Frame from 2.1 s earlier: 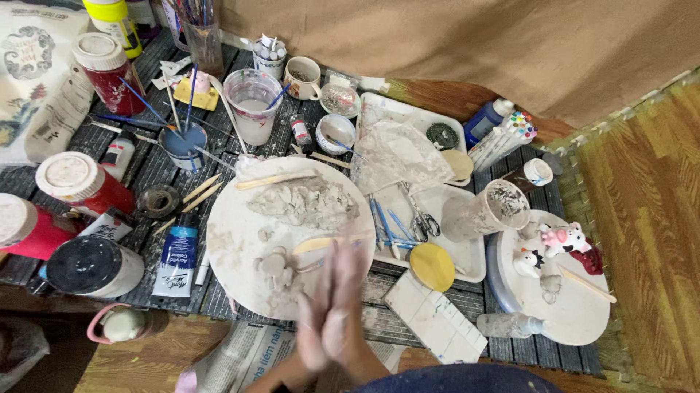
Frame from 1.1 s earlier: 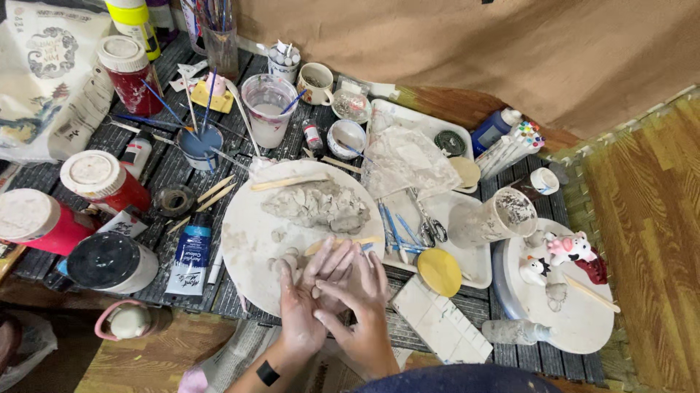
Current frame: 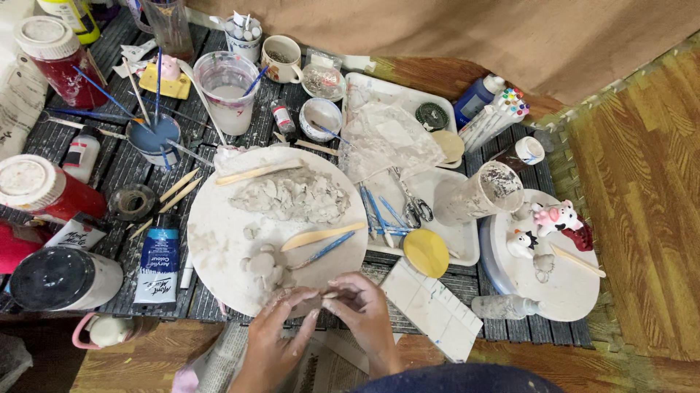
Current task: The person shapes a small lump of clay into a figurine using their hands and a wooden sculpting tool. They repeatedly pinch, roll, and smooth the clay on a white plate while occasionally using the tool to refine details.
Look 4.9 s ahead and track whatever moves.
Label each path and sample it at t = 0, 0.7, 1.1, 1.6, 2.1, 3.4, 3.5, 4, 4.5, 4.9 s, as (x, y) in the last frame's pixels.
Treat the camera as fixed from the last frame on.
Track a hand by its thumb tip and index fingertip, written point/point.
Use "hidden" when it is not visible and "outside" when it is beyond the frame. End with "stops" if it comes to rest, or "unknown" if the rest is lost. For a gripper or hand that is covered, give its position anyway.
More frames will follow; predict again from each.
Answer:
small grey clay piece: (329, 295) (322, 299) (317, 301) (271, 299) (290, 299) (303, 212) (310, 219) (327, 238) (336, 249) (331, 257)
left hand: (313, 314)/(309, 292) (319, 320)/(311, 289) (314, 311)/(299, 281) (272, 311)/(271, 294) (291, 313)/(289, 292) (319, 221)/(317, 194) (322, 228)/(322, 201) (327, 254)/(325, 226) (334, 267)/(332, 237) (323, 272)/(334, 247)
right hand: (326, 302)/(331, 286) (328, 300)/(336, 279) (330, 305)/(327, 292) (319, 194)/(322, 171) (343, 182)/(341, 177) (384, 222)/(359, 206) (377, 225)/(358, 209) (362, 235)/(352, 222) (344, 247)/(342, 238) (342, 255)/(345, 255)

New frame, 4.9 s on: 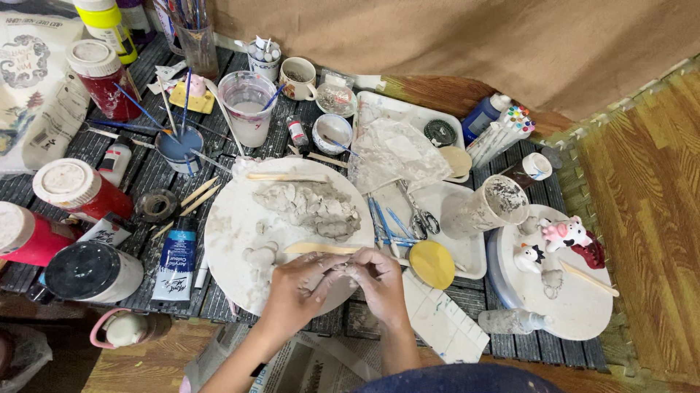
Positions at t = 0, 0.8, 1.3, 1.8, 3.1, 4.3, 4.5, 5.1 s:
small grey clay piece: (340, 267) (332, 262) (333, 265) (326, 273) hidden hidden hidden (369, 297)
left hand: (332, 281)/(343, 257) (333, 275)/(331, 248) (328, 276)/(329, 255) (325, 292)/(324, 266) (309, 267)/(338, 262) (270, 269)/(313, 216) (313, 305)/(351, 255) (335, 282)/(343, 261)
right hand: (351, 267)/(354, 267) (344, 271)/(344, 259) (350, 274)/(353, 268) (339, 280)/(341, 271) (317, 308)/(319, 299) (330, 341)/(330, 285) (354, 324)/(360, 264) (371, 289)/(367, 265)

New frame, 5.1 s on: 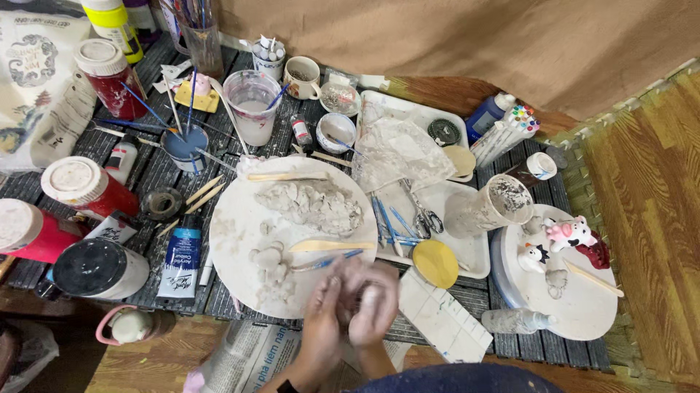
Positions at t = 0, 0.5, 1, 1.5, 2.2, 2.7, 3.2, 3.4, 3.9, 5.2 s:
small grey clay piece: (370, 295) (380, 285) (368, 272) (339, 295) (335, 307) (327, 310) (326, 312) (324, 309) stops
left hand: (335, 280)/(344, 259) (328, 278)/(345, 259) (324, 314)/(321, 296) (324, 323)/(319, 289) (329, 323)/(331, 312) (324, 324)/(319, 306) (317, 326)/(319, 303) (318, 320)/(316, 304) (312, 321)/(310, 306) (322, 317)/(314, 289)
right hand: (372, 287)/(368, 263) (384, 284)/(356, 296) (361, 268)/(356, 266) (336, 303)/(339, 287) (339, 317)/(337, 312) (334, 313)/(332, 300) (318, 325)/(313, 315) (315, 321)/(315, 312) (319, 321)/(315, 311) (329, 311)/(335, 306)

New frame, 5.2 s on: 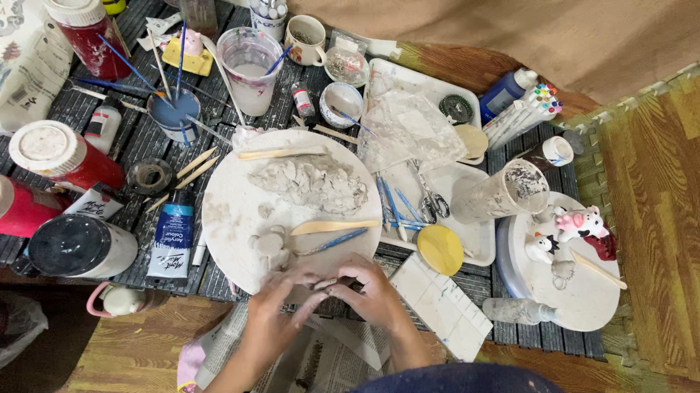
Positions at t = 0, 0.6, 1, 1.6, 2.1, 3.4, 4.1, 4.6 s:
small grey clay piece: (325, 284) (316, 289) (292, 301) (314, 291) (342, 261) (322, 263) (312, 262) (311, 261)
left hand: (323, 297)/(315, 269) (309, 305)/(297, 279) (287, 316)/(283, 298) (273, 289)/(277, 283) (244, 246)/(235, 228) (265, 262)/(253, 245) (306, 286)/(301, 269) (302, 280)/(297, 268)
right hand: (329, 289)/(336, 284) (325, 290)/(325, 280) (301, 306)/(301, 291) (313, 294)/(314, 287) (340, 267)/(340, 257) (324, 267)/(324, 257) (314, 266)/(320, 256) (322, 264)/(319, 253)

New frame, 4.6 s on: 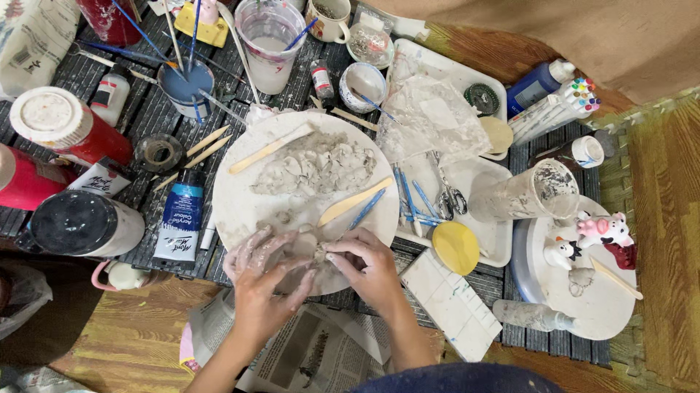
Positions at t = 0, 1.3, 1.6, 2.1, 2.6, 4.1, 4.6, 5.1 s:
right hand: (332, 257)/(328, 245) (325, 274)/(325, 266) (324, 272)/(331, 260) (326, 271)/(331, 260) (328, 263)/(332, 247) (329, 269)/(330, 259) (323, 269)/(325, 253) (331, 258)/(340, 240)

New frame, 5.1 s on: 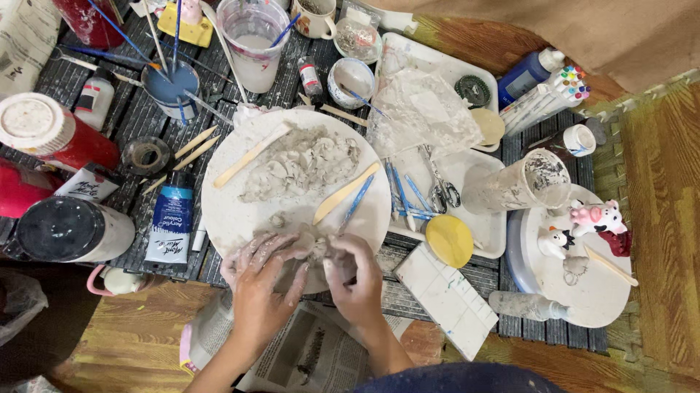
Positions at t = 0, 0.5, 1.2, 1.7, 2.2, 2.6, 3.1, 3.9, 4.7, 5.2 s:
right hand: (324, 258)/(332, 240) (321, 255)/(329, 232) (322, 278)/(321, 263) (329, 275)/(330, 259) (334, 272)/(336, 253) (333, 279)/(329, 264) (336, 279)/(331, 266) (329, 280)/(328, 265) (336, 280)/(329, 264) (336, 276)/(333, 256)

